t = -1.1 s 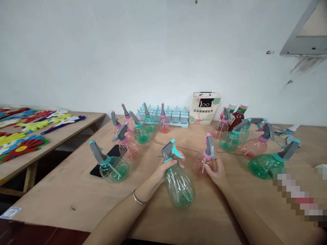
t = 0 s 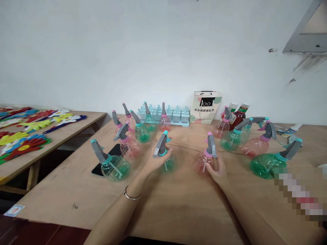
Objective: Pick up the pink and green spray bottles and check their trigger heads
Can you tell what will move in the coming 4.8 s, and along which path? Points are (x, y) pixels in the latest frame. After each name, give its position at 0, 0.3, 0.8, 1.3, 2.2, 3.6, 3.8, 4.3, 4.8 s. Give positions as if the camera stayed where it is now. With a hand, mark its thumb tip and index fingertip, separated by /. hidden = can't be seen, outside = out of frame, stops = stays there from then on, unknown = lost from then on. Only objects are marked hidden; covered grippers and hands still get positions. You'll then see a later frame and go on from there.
light green spray bottle: (166, 158) (157, 150) (160, 139) (160, 132) stops
pink spray bottle: (205, 159) (205, 159) (204, 160) (205, 160) (181, 169) (180, 178) (181, 179) (183, 180) (185, 178)
dark green spray bottle: (271, 164) (271, 164) (271, 164) (271, 164) (271, 164) (213, 160) stops
left hand: (173, 150)/(171, 141) (163, 141)/(155, 133) (164, 145)/(153, 136) (164, 138)/(152, 130) (189, 177)/(189, 146) (182, 161)/(183, 156) (184, 163)/(184, 159) (188, 163)/(188, 156) (184, 160)/(181, 157)
right hand: (206, 162)/(208, 153) (206, 162)/(208, 153) (205, 162)/(208, 153) (205, 162)/(207, 152) (203, 181)/(189, 165) (212, 160)/(217, 151) stops

